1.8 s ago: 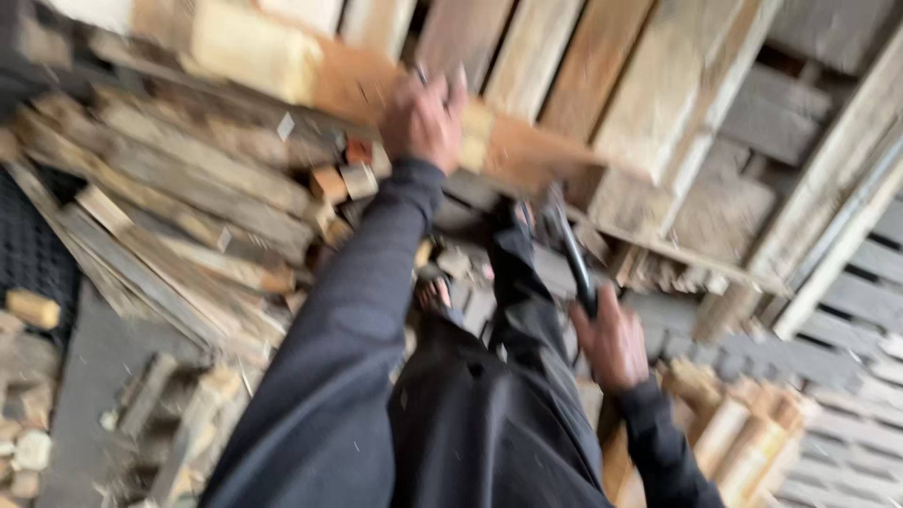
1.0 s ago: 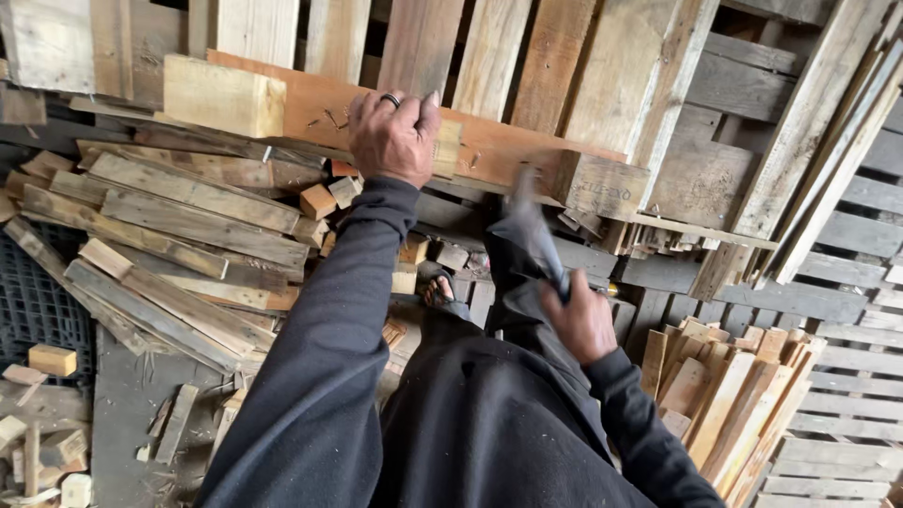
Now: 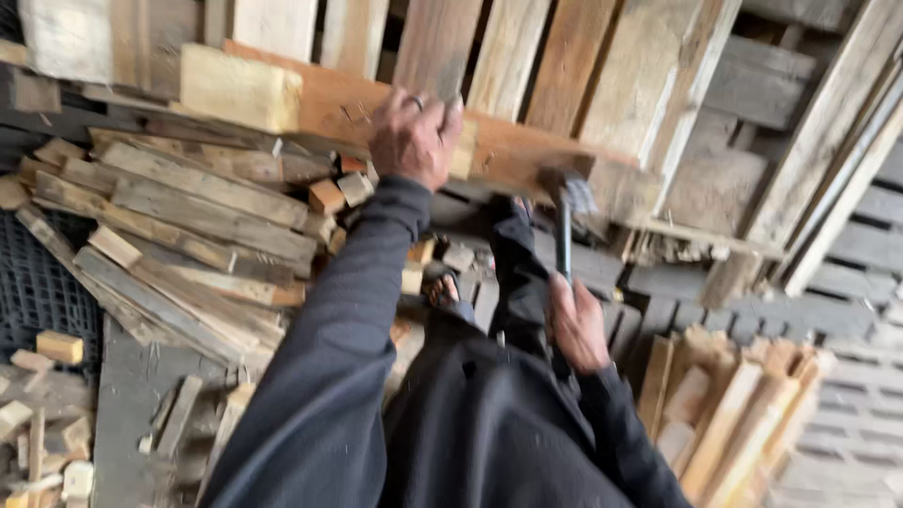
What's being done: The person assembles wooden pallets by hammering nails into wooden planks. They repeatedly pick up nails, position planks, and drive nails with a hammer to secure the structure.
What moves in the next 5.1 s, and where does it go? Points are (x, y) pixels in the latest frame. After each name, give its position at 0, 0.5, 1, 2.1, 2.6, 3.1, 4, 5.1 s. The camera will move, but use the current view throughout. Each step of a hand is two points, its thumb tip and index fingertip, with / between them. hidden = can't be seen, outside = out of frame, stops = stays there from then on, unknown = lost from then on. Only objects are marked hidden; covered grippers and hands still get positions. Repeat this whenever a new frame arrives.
claw hammer with black grip: (564, 251) (601, 166) outside outside (591, 39) outside outside (665, 13)
left hand: (459, 99)/(440, 121) (452, 97)/(436, 109) outside outside outside outside outside outside
right hand: (555, 280)/(549, 305) (590, 228)/(582, 231) outside/(705, 38) outside/(616, 7) (602, 67)/(599, 98) outside outside (658, 35)/(651, 74)

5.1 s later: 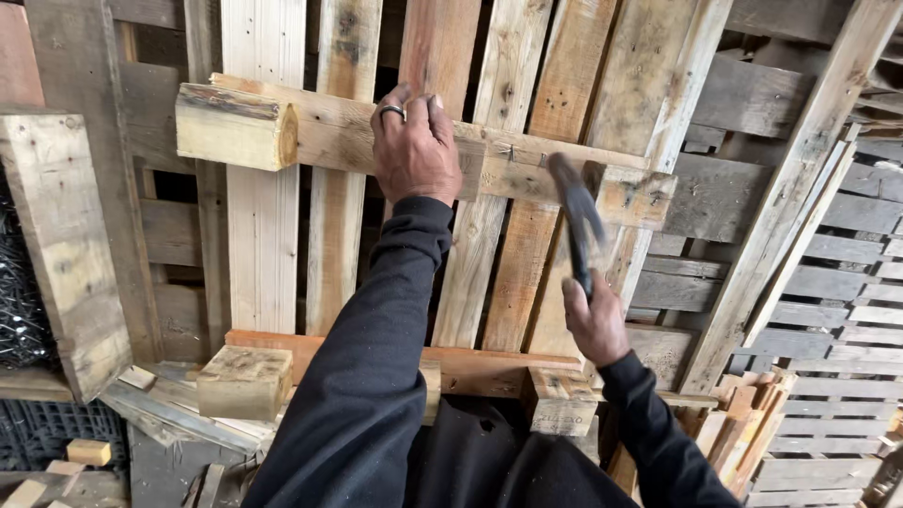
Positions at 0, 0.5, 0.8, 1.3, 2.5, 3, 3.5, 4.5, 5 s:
claw hammer with black grip: (580, 251) (560, 231) (560, 232) (592, 260) (710, 351) (558, 261) (472, 165) (429, 196) (471, 189)
left hand: (436, 99)/(429, 106) (437, 91)/(426, 93) (439, 90)/(424, 85) (434, 97)/(426, 103) (450, 97)/(436, 92) (445, 88)/(441, 78) (260, 44)/(255, 42) (262, 53)/(259, 48) (265, 51)/(258, 43)
right hand: (573, 279)/(574, 293) (561, 252)/(562, 261) (557, 270)/(560, 266) (578, 295)/(591, 293) (637, 369)/(613, 352) (554, 286)/(545, 306) (453, 227)/(456, 236) (437, 211)/(432, 241) (479, 227)/(485, 243)

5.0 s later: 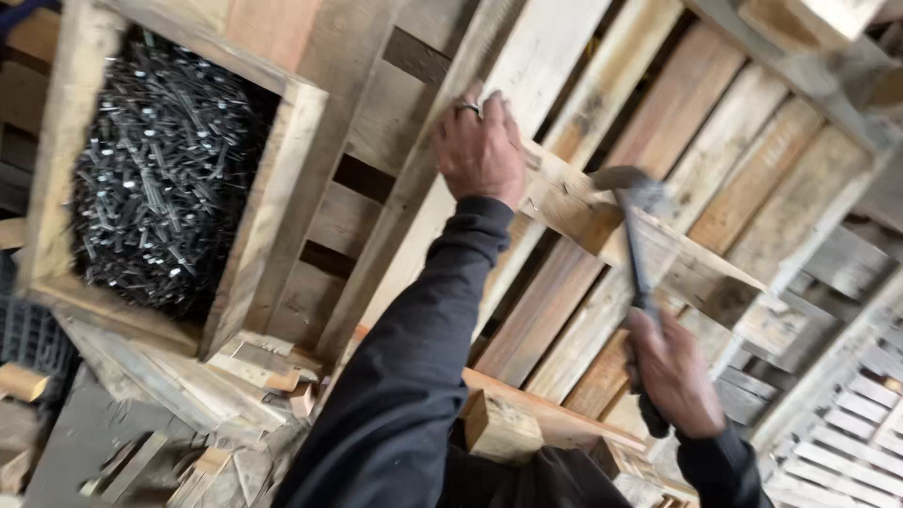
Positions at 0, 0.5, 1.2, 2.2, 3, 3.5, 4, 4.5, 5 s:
claw hammer with black grip: (641, 282) (605, 279) (563, 300) (570, 307) hidden hidden hidden hidden hidden
long grey-brown weathered plank: hidden hidden hidden hidden (153, 384) (153, 384) (177, 393) (236, 367) (239, 344)
pale pinkish plank: hidden hidden hidden hidden hidden (135, 401) (135, 401) (135, 401) (183, 380)
left hand: (503, 108)/(494, 97) (503, 101)/(492, 85) (500, 171)/(495, 148) (508, 335)/(509, 314) (457, 386)/(441, 376) (290, 453)/(281, 450) (252, 393)/(220, 408) (260, 389)/(246, 382) (227, 368)/(205, 379)
right hand: (633, 315)/(625, 328) (599, 315)/(593, 337) (559, 317)/(564, 335) (502, 386)/(507, 330) (470, 380)/(490, 340) (298, 459)/(305, 436) (323, 392)/(332, 382) (293, 389)/(304, 366) (296, 372)/(309, 356)

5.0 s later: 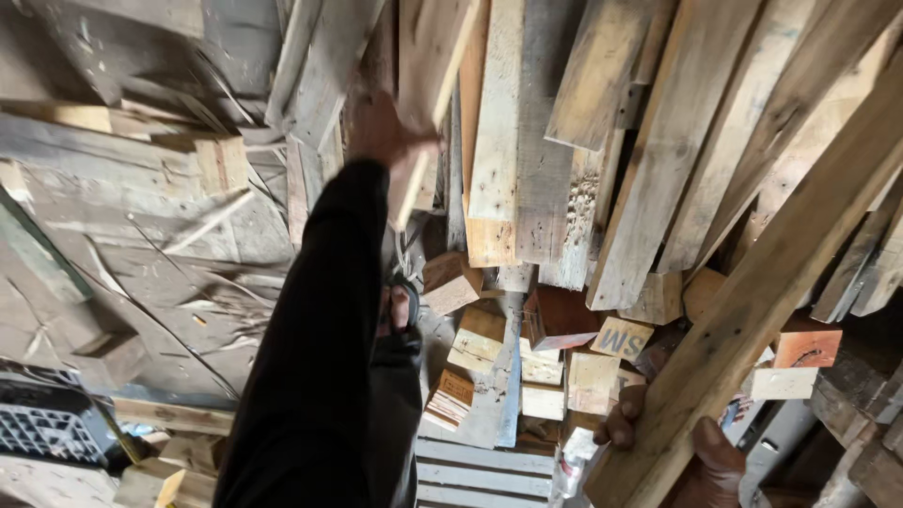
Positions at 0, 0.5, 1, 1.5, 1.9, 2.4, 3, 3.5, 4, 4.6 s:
long grey-brown weathered plank: (769, 275) (621, 275) (840, 283) (805, 304) (807, 432) outside outside hidden hidden hidden
pale pinkish plank: (430, 85) (602, 237) (873, 271) (803, 291) (698, 339) (780, 437) (759, 357) (720, 444) hidden hidden
yellowish plank with grey stains: (600, 68) (600, 68) (600, 68) (619, 193) (618, 297) (704, 389) (730, 359) (691, 467) hidden hidden
left hand: (447, 145)/(393, 106) (613, 414)/(571, 303) (644, 93)/(564, 8) (618, 356)/(596, 274) outside/(586, 424) (718, 503)/(676, 425) outside/(670, 439) outside outside unknown
right hand: (701, 421)/(650, 361) (591, 422)/(579, 368) (725, 443)/(659, 398) (696, 435)/(644, 395) (647, 433)/(588, 402) outside/(651, 462) outside/(664, 432) outside unknown

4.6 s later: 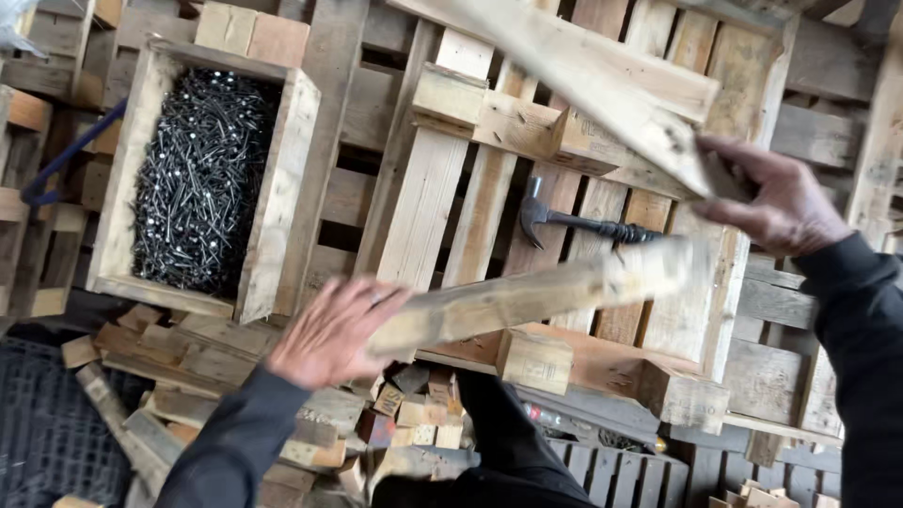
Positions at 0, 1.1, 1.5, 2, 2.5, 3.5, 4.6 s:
long grey-brown weathered plank: (593, 85) (529, 172) (545, 168) (611, 134) (714, 71) (621, 134) (579, 137)
left hand: (390, 362)/(407, 285) (466, 277)/(460, 245) (451, 281)/(450, 248) (357, 137)/(353, 136) (446, 86)/(410, 60) (674, 213)/(690, 150) (683, 217)/(695, 167)
right hand: (704, 216)/(713, 142) (643, 254)/(639, 221) (679, 232)/(698, 214) (707, 267)/(712, 263) (751, 224)/(744, 223) (722, 209)/(719, 198) (733, 225)/(727, 220)

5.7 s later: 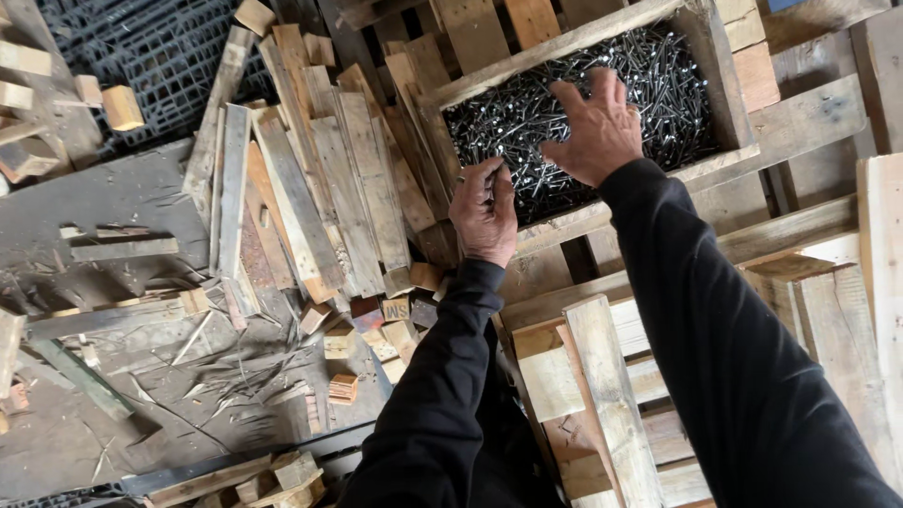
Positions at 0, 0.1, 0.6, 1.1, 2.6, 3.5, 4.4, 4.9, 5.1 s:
handful of steel nails: hidden hidden (607, 126) (621, 103) (533, 164) (594, 182) outside outside outside
left hand: (507, 171)/(502, 163) (508, 171)/(503, 164) (507, 160)/(505, 156) (636, 46)/(649, 107) (510, 141)/(539, 137) (561, 136)/(592, 153) outside outside outside
right hand: (553, 150)/(558, 92) (550, 154)/(551, 111) (600, 131)/(601, 125) (602, 114)/(601, 107) (593, 127)/(610, 116) (603, 206)/(611, 179) outside outside outside

